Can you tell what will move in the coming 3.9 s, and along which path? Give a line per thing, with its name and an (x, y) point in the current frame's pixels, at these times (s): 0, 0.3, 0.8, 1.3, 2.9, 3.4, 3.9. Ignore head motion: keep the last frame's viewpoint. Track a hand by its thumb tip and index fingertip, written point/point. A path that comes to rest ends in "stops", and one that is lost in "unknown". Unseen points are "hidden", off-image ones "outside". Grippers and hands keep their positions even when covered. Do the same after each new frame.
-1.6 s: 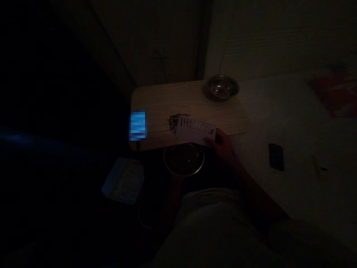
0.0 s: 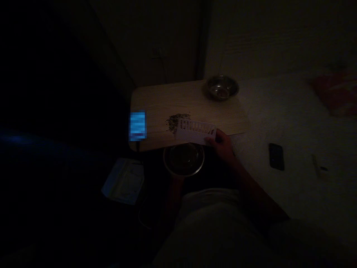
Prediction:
white slotted plastic divider: (196, 132) (202, 127) (199, 127) (198, 130) (192, 139) (199, 129) (196, 131)

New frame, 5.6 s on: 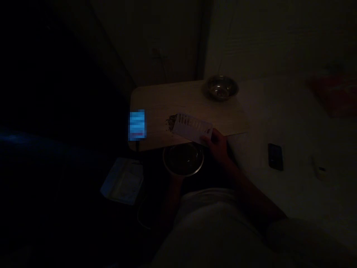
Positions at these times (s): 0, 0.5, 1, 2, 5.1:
white slotted plastic divider: (193, 129) (198, 124) (193, 127) (194, 131) (180, 138)
right hand: (202, 137)/(203, 133) (206, 134)/(207, 130) (203, 135)/(203, 131) (203, 139)/(204, 135) (193, 141)/(193, 140)

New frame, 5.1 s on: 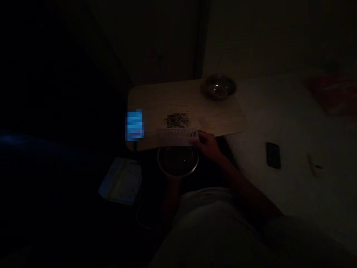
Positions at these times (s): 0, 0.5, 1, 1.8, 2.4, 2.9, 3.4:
white slotted plastic divider: (178, 138) (190, 131) (189, 139) (194, 126) (190, 126) stops
right hand: (191, 140)/(191, 139) (201, 137)/(201, 135) (201, 142)/(201, 137) (203, 134)/(203, 130) (200, 133)/(200, 131) stops

